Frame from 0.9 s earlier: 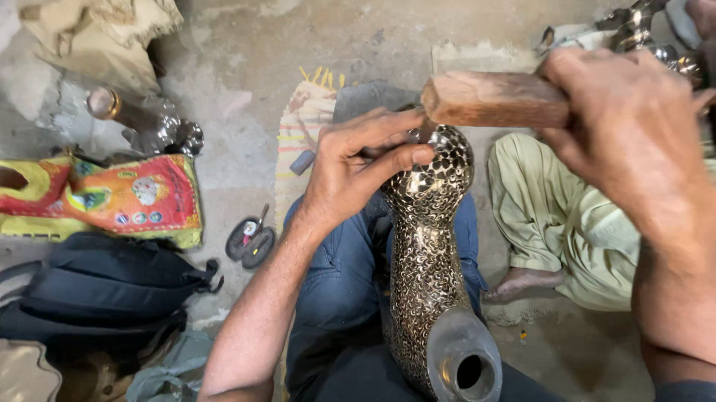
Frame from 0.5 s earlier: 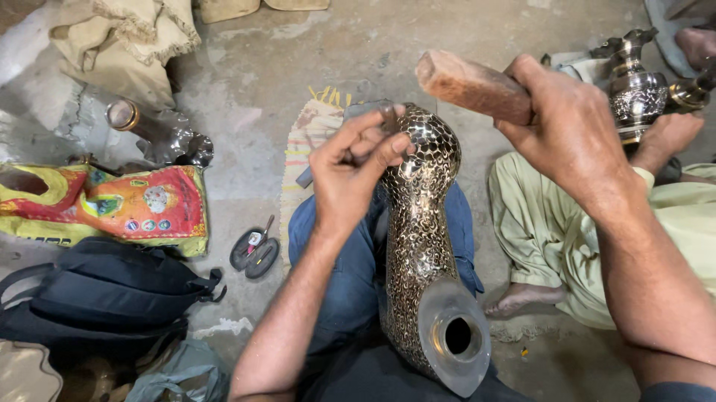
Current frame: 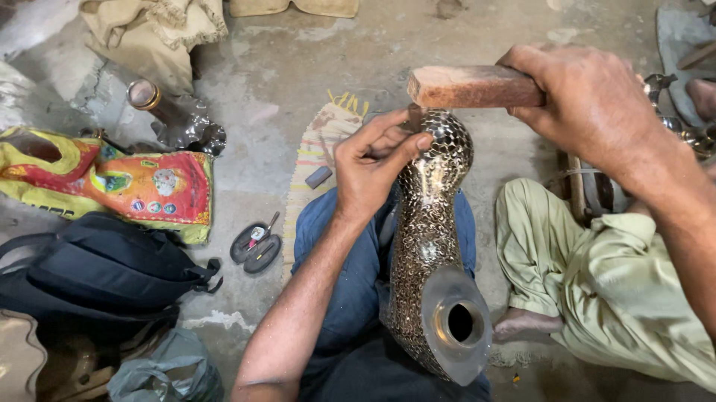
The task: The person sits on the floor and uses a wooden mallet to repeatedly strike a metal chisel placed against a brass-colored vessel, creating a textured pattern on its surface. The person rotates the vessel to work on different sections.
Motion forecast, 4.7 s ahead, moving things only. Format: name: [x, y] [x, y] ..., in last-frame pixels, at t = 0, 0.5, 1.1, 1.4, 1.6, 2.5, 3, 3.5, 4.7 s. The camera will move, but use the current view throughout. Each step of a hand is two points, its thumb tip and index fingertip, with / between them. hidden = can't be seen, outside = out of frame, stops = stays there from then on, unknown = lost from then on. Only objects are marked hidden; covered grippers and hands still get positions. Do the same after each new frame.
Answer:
wooden mallet stick: [498, 87] [506, 68] [529, 60] [521, 74] [520, 62] [579, 23] [531, 72] [582, 44] [527, 96]
small metal chisel: [415, 123] [424, 125] [434, 124] [434, 124] [434, 128] [435, 125] [437, 126] stops
left hand: [421, 142]/[413, 111] [428, 145]/[418, 114] [435, 145]/[427, 114] [435, 146]/[428, 116] [435, 147]/[427, 117] [437, 145]/[431, 111] [438, 147]/[431, 113] stops
right hand: [512, 111]/[518, 74] [528, 88]/[532, 47] [547, 101]/[548, 58] [542, 89]/[551, 43] [545, 93]/[553, 52] [558, 81]/[551, 34] [545, 92]/[559, 71] [545, 93]/[555, 73] [558, 110]/[552, 80]

